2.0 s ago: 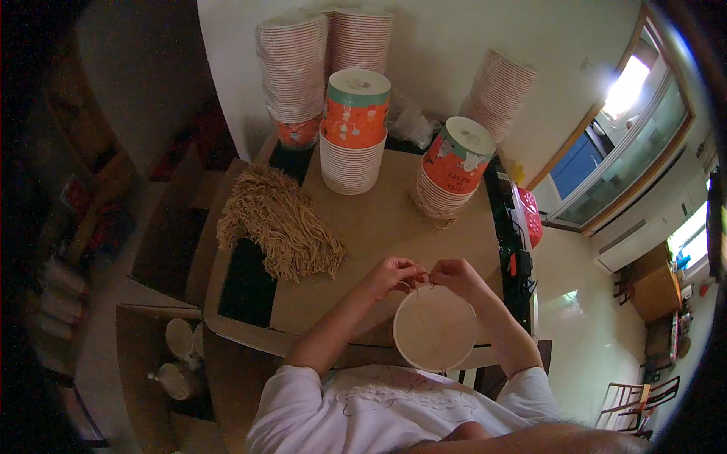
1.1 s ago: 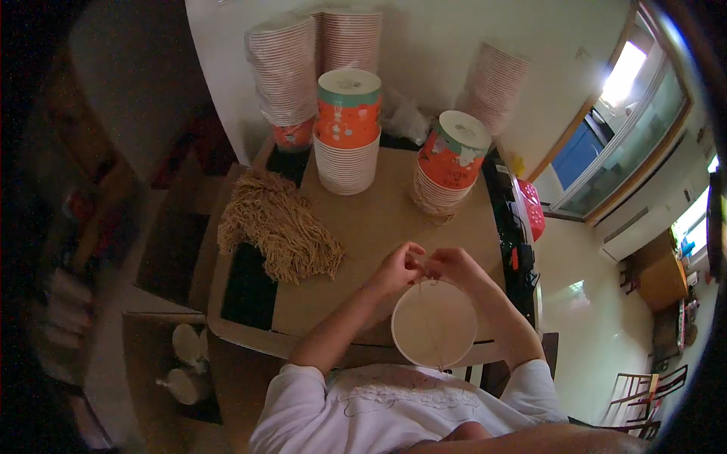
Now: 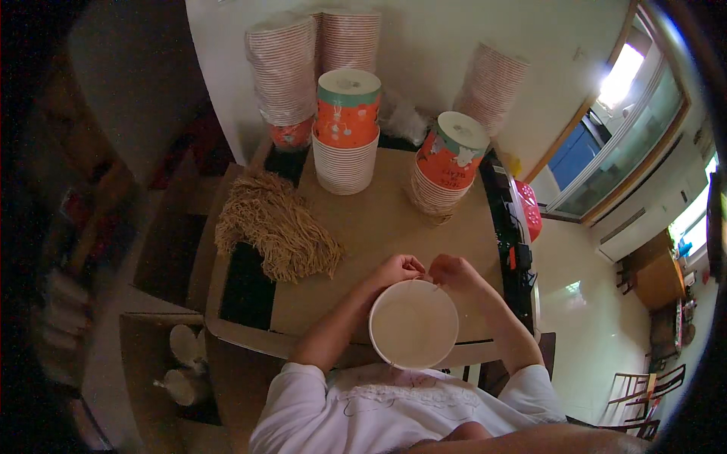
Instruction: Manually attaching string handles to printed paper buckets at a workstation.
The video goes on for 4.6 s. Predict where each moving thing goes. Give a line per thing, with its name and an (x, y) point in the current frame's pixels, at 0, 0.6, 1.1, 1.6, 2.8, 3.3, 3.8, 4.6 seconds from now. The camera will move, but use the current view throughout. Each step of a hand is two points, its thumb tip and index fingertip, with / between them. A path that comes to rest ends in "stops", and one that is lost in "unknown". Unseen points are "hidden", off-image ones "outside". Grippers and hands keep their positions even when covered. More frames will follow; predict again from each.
orange printed paper bucket: (413, 325) (404, 331) (402, 334) (407, 330) (401, 332) (395, 332) stops
tan twine string: (432, 286) (422, 294) (418, 296) (416, 290) (410, 292) (413, 285) (416, 292) (415, 293)
left hand: (422, 271)/(422, 269) (421, 290)/(422, 291) (414, 287)/(417, 288) (407, 288)/(409, 284) (409, 287)/(404, 286) (406, 280)/(404, 277) (412, 290)/(413, 288) (412, 289)/(410, 288)
right hand: (431, 278)/(433, 276) (436, 288)/(435, 283) (428, 297)/(425, 292) (427, 287)/(426, 282) (421, 291)/(420, 287) (429, 299)/(430, 297) stops

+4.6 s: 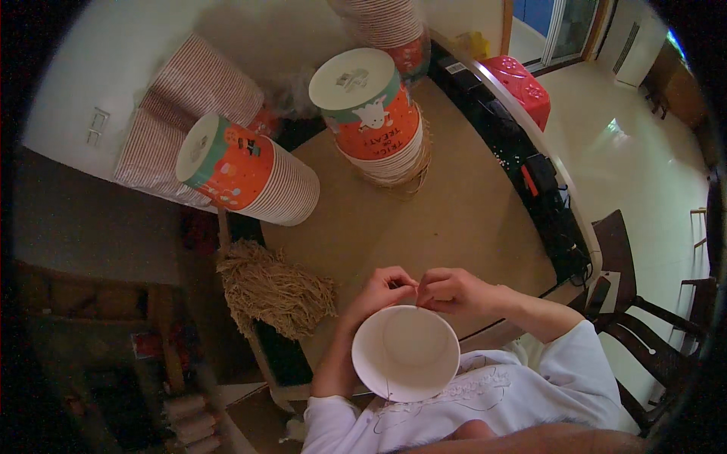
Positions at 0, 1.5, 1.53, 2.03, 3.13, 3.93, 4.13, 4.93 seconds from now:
orange printed paper bucket: (406, 353) (425, 348) (425, 348) (425, 348) (413, 324) (390, 336) (385, 331) (364, 214)
tan twine string: (415, 300) (416, 297) (417, 297) (416, 297) (366, 341) (377, 319) (379, 317) hidden
left hand: (415, 289)/(413, 288) (412, 282)/(414, 278) (412, 282)/(413, 280) (409, 282)/(409, 279) (374, 282)/(375, 280) (341, 315)/(338, 308) (341, 322)/(337, 317) (408, 309)/(412, 296)
right hand: (428, 307)/(424, 306) (419, 286)/(421, 292) (420, 288)/(421, 294) (421, 292)/(420, 297) (448, 279)/(448, 283) (434, 347)/(431, 338) (442, 334)/(433, 324) (478, 177)/(472, 156)

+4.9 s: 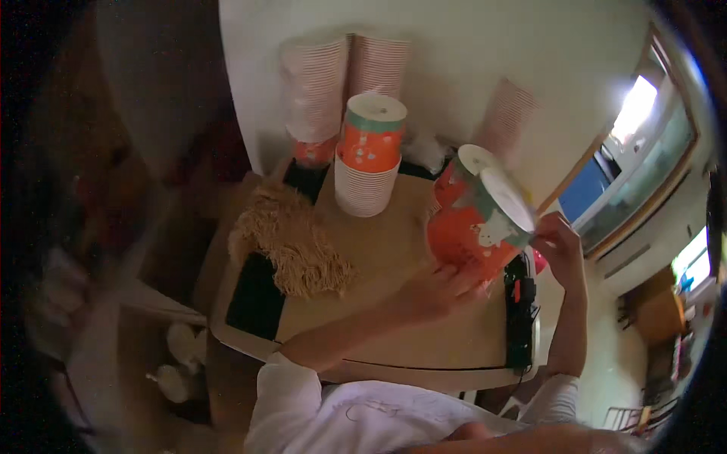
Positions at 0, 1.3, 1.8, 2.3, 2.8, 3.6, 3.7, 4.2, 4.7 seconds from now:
orange printed paper bucket: (479, 229) (495, 169) (486, 175) (474, 181) stops
left hand: (462, 297)/(476, 286) (502, 238)/(499, 233) (496, 237)/(493, 236) (492, 239)/(490, 236) (487, 241)/(486, 237) (472, 249)/(476, 235) (470, 248)/(472, 235) (487, 244)/(485, 242) (472, 257)/(479, 242)
right hand: (535, 245)/(540, 234) (537, 178)/(536, 174) (528, 178)/(523, 173) (505, 181)/(504, 171) (509, 181)/(509, 177) (500, 187)/(500, 183) (498, 187)/(498, 183) (492, 186)/(493, 184) (503, 183)/(502, 177)

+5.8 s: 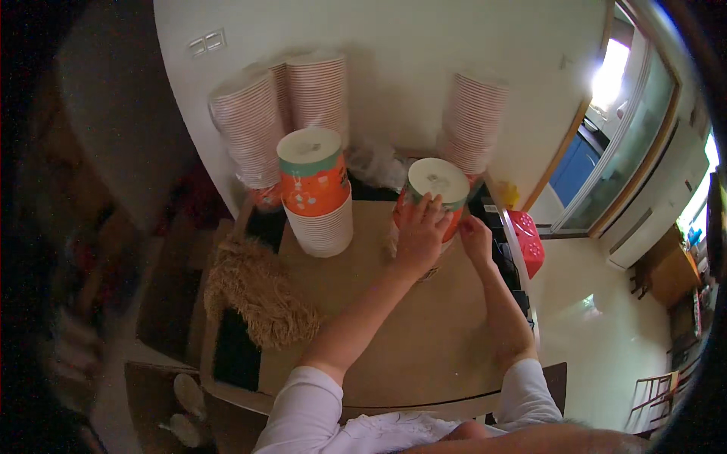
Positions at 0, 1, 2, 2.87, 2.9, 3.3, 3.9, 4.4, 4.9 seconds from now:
orange printed paper bucket: (312, 171) (317, 171) (313, 124) (390, 350) (393, 349) (398, 336) stops
tan twine string: hidden hidden hidden hidden hidden hidden hidden (380, 399) (405, 416)
left hand: (442, 228)/(448, 212) (284, 197)/(277, 190) (277, 166)/(279, 161) (357, 360)/(363, 350) (357, 358)/(363, 346) (307, 334)/(303, 328) (303, 315)/(302, 316) (379, 401)/(376, 397) (393, 412)/(392, 406)
right hand: (463, 225)/(464, 223) (358, 198)/(357, 199) (364, 159)/(364, 152) (435, 336)/(437, 319) (437, 334)/(441, 316) (445, 325)/(448, 311) (473, 336)/(477, 325) (391, 407)/(385, 396) (416, 400)/(411, 380)

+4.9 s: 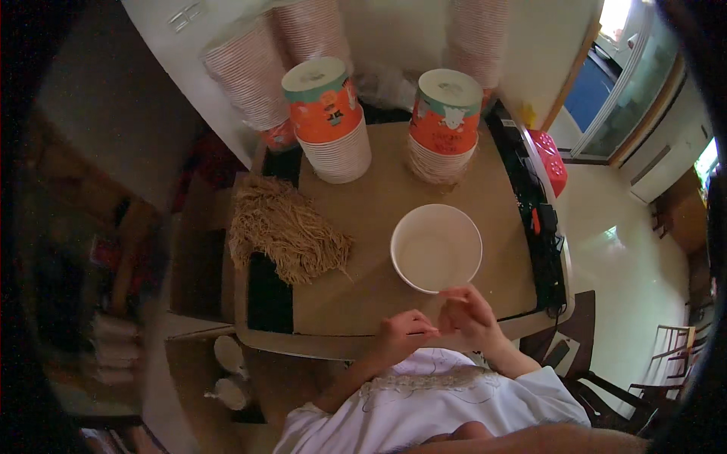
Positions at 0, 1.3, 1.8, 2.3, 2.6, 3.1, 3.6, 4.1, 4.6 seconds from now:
tan twine string: (443, 337) (465, 306) (455, 301) (450, 304) (453, 304) (452, 307) (459, 291) stops
left hand: (431, 334)/(428, 328) (418, 276)/(417, 275) (419, 277)/(415, 267) (415, 279)/(414, 274) (408, 271)/(402, 271) (406, 269)/(403, 272) (380, 254)/(379, 243) (382, 258)/(384, 245) (386, 258)/(385, 246)
right hand: (452, 317)/(445, 294) (431, 276)/(428, 273) (427, 273)/(426, 273) (424, 277)/(421, 272) (420, 276)/(419, 271) (417, 276)/(417, 271) (402, 251)/(405, 247) stops

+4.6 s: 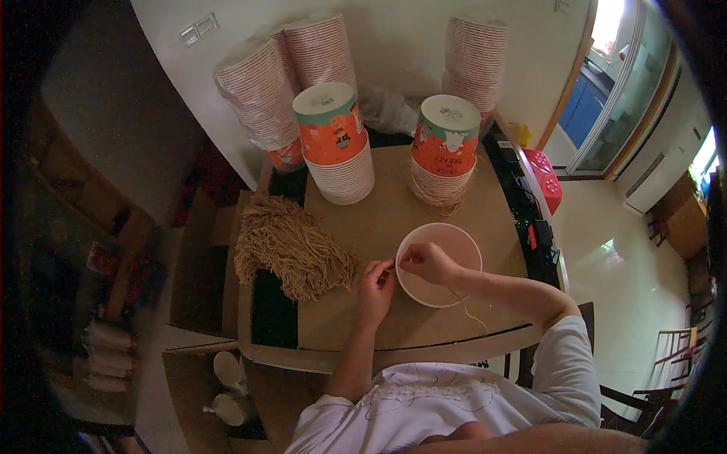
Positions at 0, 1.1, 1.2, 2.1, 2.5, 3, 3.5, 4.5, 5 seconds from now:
orange printed paper bucket: (438, 266) (440, 300) (439, 303) (448, 314) stops
tan twine string: (465, 304) (422, 256) (423, 256) (433, 270) (435, 261) (432, 260) (419, 276) (429, 267) (430, 266)
left hand: (392, 274)/(392, 262) (411, 244)/(411, 243) (413, 243)/(412, 241) (434, 259)/(436, 263) (434, 260)/(434, 265) (434, 258)/(431, 268) (419, 271)/(418, 272) (421, 256)/(428, 258) (423, 255)/(427, 258)
right hand: (403, 266)/(406, 266) (427, 251)/(430, 251) (427, 252)/(430, 252) (441, 235)/(439, 230) (440, 252)/(438, 249) (439, 252)/(441, 250) (434, 264)/(435, 262) stops

